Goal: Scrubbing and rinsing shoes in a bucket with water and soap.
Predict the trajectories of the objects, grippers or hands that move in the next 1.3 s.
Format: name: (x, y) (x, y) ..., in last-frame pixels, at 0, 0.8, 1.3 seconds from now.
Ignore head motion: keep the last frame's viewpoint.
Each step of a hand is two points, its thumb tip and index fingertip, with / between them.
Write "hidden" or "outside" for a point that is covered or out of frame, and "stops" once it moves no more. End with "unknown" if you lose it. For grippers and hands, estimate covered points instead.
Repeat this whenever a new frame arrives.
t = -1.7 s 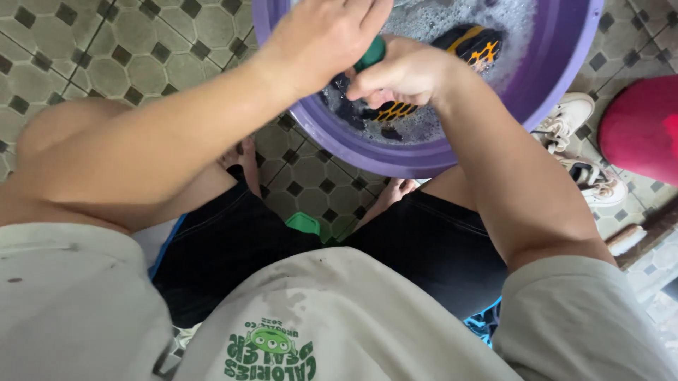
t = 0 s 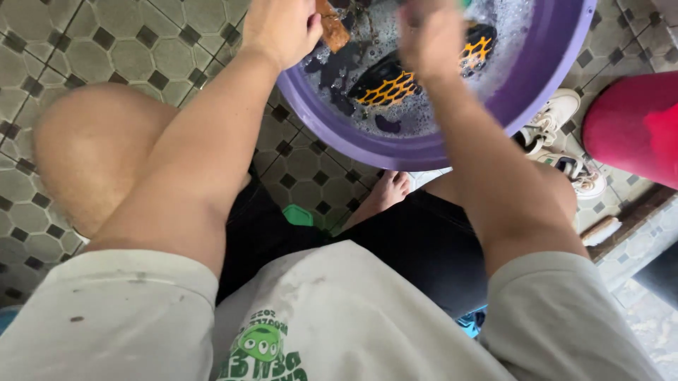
wooden scrub brush: (331, 25) (446, 42) (537, 54)
left hand: (319, 19)/(308, 17) (324, 17)/(310, 21) (333, 15)/(320, 17)

